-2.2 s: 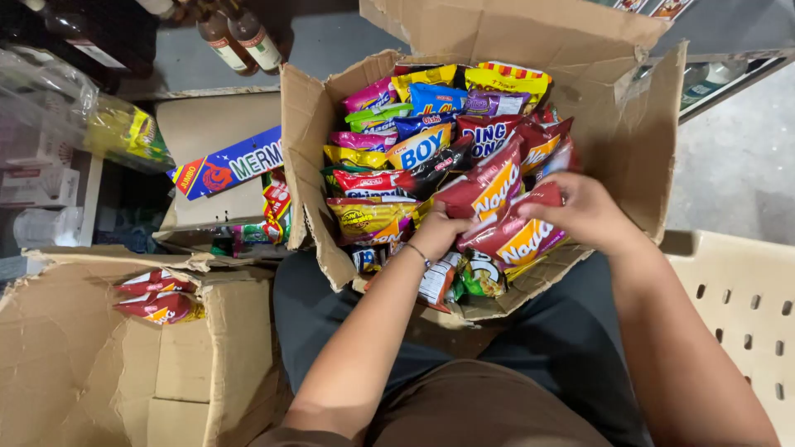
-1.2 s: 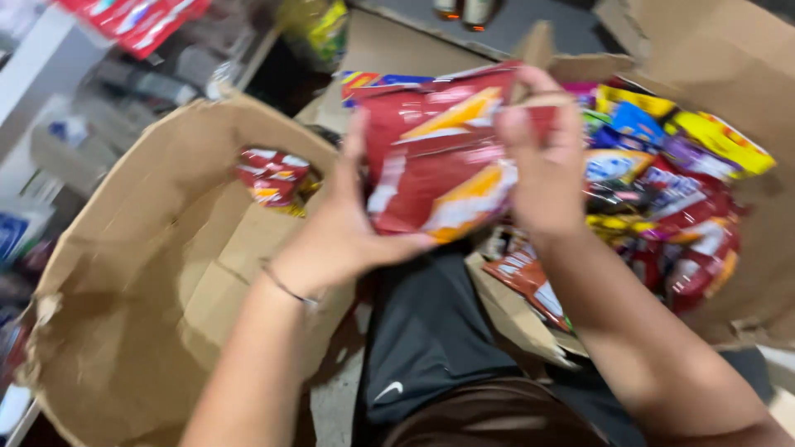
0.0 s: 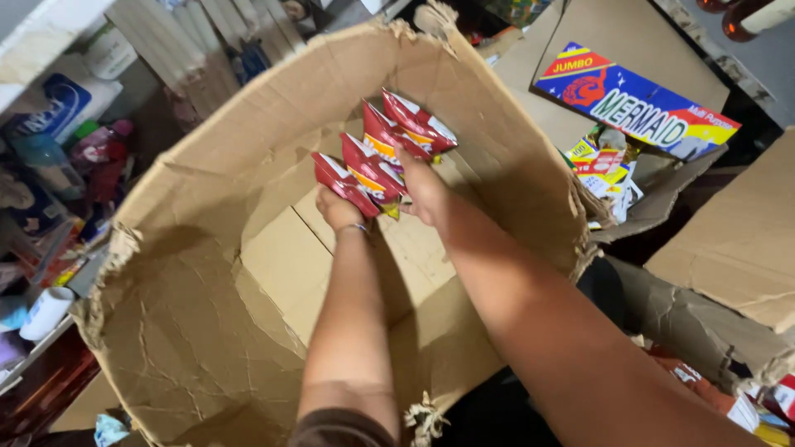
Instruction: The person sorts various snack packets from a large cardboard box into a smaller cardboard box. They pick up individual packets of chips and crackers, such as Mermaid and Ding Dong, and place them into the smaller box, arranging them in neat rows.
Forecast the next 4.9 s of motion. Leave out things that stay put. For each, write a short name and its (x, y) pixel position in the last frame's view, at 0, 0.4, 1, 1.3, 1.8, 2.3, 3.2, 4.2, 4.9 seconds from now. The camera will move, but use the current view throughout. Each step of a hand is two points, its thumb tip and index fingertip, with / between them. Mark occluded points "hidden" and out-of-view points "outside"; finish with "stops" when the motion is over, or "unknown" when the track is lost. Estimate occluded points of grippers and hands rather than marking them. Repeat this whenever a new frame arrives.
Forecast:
red Nova chip bag: (347, 186) (338, 192) (318, 161) stops
left hand: (319, 187)/(329, 178) (301, 180)/(325, 177) outside outside outside outside outside outside outside
right hand: (399, 146)/(393, 155) (439, 120)/(420, 123) outside outside outside outside outside outside outside

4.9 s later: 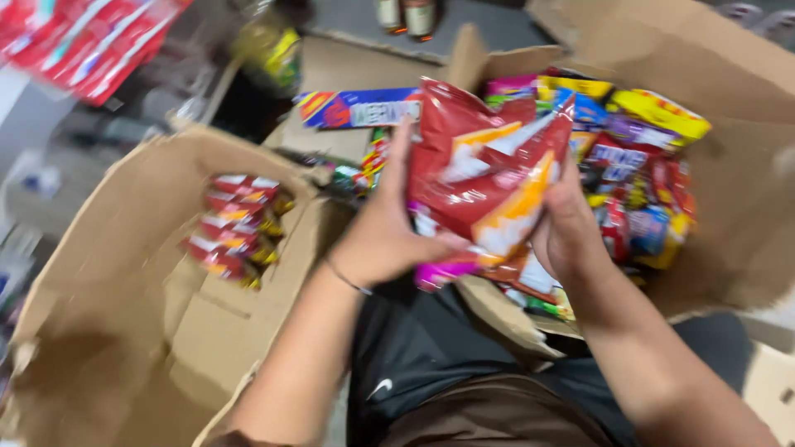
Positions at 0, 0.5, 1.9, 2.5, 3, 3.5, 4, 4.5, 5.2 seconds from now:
red Nova chip bag: (491, 209) (186, 298) (196, 326) stops
red Nova chip bag: (478, 130) (176, 246) (215, 299) stops
yellow Pillows snack packet: (562, 211) (562, 211) (562, 211) (562, 211) (562, 211) (583, 219) (572, 202) (586, 218) (649, 197)
black and red snack packet: (561, 184) (561, 184) (561, 184) (561, 184) (561, 184) (561, 184) (628, 181) (634, 174) (702, 148)
left hand: (465, 248)/(406, 113) (158, 314)/(172, 301) (181, 402)/(214, 394) (168, 325)/(189, 295) (328, 191)/(362, 193) (572, 241)/(550, 201) (571, 217)/(555, 197) (573, 206)/(556, 184) (645, 204)/(584, 101)
right hand: (571, 190)/(534, 123) (139, 298)/(193, 214) (243, 298)/(225, 281) (209, 297)/(191, 277) (551, 247)/(559, 233) (603, 220)/(600, 218) (618, 199)/(636, 177) (627, 200)/(645, 172) (642, 213)/(754, 142)

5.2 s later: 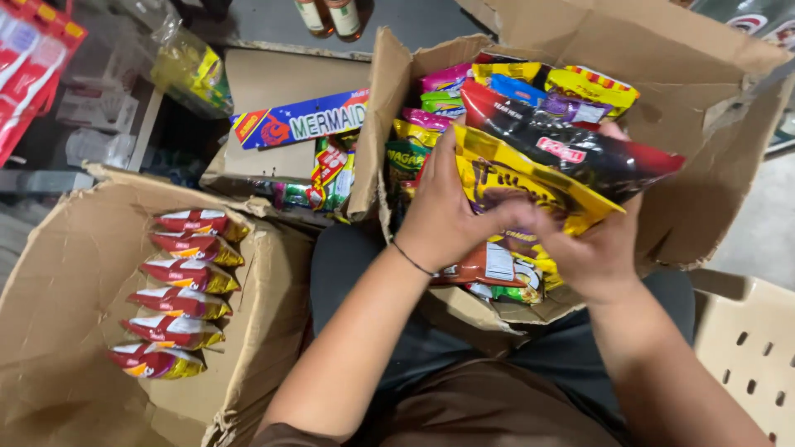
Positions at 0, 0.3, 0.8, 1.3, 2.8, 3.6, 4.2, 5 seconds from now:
yellow Pillows snack packet: (528, 199) (428, 206) (179, 286) (246, 279) hidden hidden hidden hidden
black and red snack packet: (565, 147) (468, 145) (171, 252) (252, 259) hidden hidden hidden (258, 239)
yellow and maroon chip bag: (409, 206) (409, 206) (409, 206) (409, 206) hidden (572, 164) (556, 192) (472, 121)
orange Chicharron packet: (487, 266) (487, 266) hidden hidden hidden (495, 242) (523, 242) (470, 195)
left hand: (522, 207)/(453, 115) (414, 252)/(344, 133) (218, 291)/(165, 266) (262, 286)/(230, 273) (202, 233)/(225, 227) (489, 253)/(468, 199) (500, 220)/(492, 196) (446, 265)/(369, 126)
right hand: (522, 217)/(605, 138) (434, 213)/(485, 131) (166, 289)/(158, 244) (246, 280)/(243, 267) (392, 217)/(381, 203) (592, 172)/(609, 159) (581, 204)/(584, 181) (501, 231)/(499, 160)

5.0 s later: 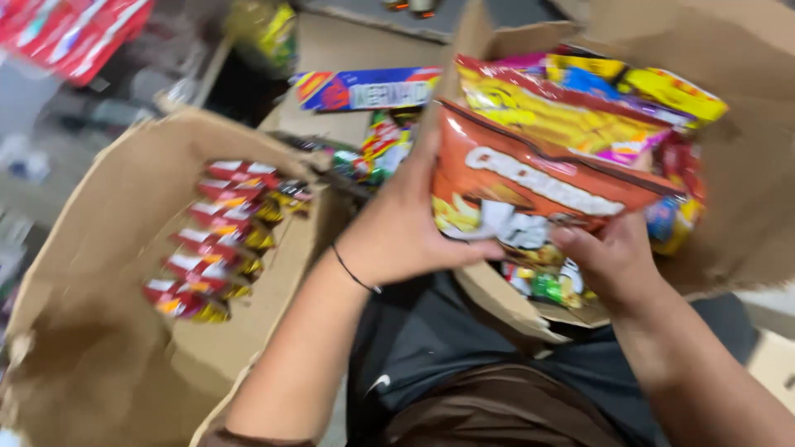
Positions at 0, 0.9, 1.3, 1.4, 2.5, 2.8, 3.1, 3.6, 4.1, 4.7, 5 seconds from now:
yellow and maroon chip bag: (559, 114) (253, 236) (249, 231) (250, 234) (265, 226) stops
orange Chicharron packet: (528, 192) (278, 262) (268, 255) (271, 260) (272, 259) (255, 258) (259, 251) stops
red Chippy packet: (500, 179) (500, 179) (500, 179) (500, 179) (500, 179) (500, 179) (500, 179) (500, 179) (525, 191) (575, 192) (573, 192)
left hand: (499, 256)/(453, 102) (273, 282)/(217, 231) (262, 271)/(222, 250) (270, 275)/(238, 263) (271, 246)/(259, 261) (236, 253)/(235, 273) (286, 247)/(267, 206) (551, 239)/(553, 215) (521, 203)/(504, 181) (570, 203)/(552, 172) (567, 205)/(546, 180)
right hand: (557, 233)/(564, 163) (276, 261)/(298, 247) (275, 220)/(282, 207) (277, 234)/(288, 206) (258, 205)/(249, 185) (265, 190)/(252, 178) (479, 239)/(472, 228) (548, 248)/(554, 224) (531, 206)/(542, 188) (585, 203)/(596, 192) (580, 208)/(601, 178)

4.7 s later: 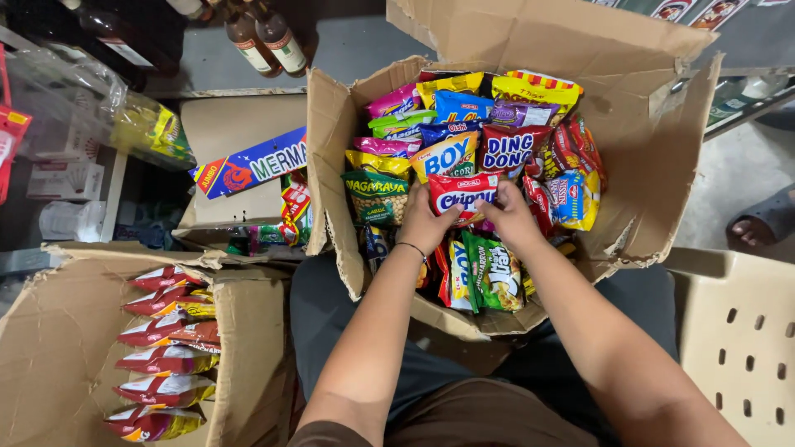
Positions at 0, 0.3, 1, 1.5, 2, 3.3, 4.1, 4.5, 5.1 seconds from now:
red Chippy packet: (463, 196) (459, 198) (459, 206) (452, 210) (204, 282) (219, 409) (182, 414) (195, 394) (195, 394)
Boy Bawang corn snack packet: (446, 159) (440, 163) (449, 170) (452, 151) (228, 185) (247, 373) (176, 402) (201, 381) (201, 381)
left hand: (460, 208)/(438, 184) (457, 212)/(434, 193) (467, 224)/(441, 187) (462, 253)/(403, 166) (202, 332)/(121, 245) (199, 416)/(231, 406) (195, 408)/(230, 395) (222, 403)/(166, 369) (481, 219)/(478, 197)
right hand: (477, 202)/(484, 189) (470, 210)/(481, 176) (468, 216)/(470, 195) (466, 223)/(474, 168) (236, 301)/(235, 212) (222, 388)/(219, 361) (159, 430)/(163, 410) (265, 403)/(250, 400) (518, 155)/(542, 121)

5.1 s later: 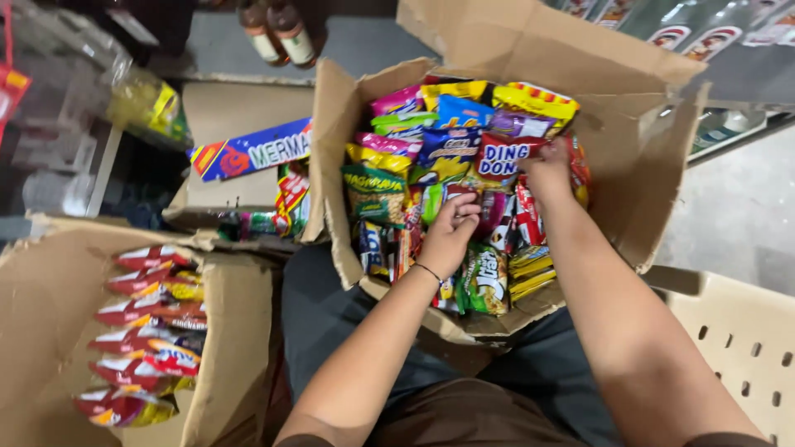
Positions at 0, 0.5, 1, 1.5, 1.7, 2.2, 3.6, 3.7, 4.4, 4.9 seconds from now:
red Ding Dong packet: (507, 159) (482, 202) (467, 229) (495, 207) (488, 201) (314, 221) (200, 430) (197, 436) (166, 406) (166, 406)
dark blue Oishi cracker packet: (450, 151) (450, 151) (467, 149) (503, 161) (498, 156) (276, 177) (212, 418) (211, 422) (207, 405) (203, 388)
left hand: (476, 219)/(475, 199) (475, 230)/(434, 188) (464, 246)/(442, 212) (490, 233)/(437, 173) (489, 232)/(440, 171) (287, 284)/(185, 219) (168, 439)/(227, 410) (167, 444)/(229, 413) (131, 400)/(163, 358) (444, 237)/(444, 226)
right hand: (516, 162)/(541, 130) (498, 195)/(503, 184) (477, 157)/(504, 130) (543, 161)/(531, 147) (507, 211)/(535, 141) (307, 262)/(331, 174) (219, 418)/(198, 404) (222, 422)/(197, 407) (365, 318)/(356, 315) (454, 235)/(455, 216)

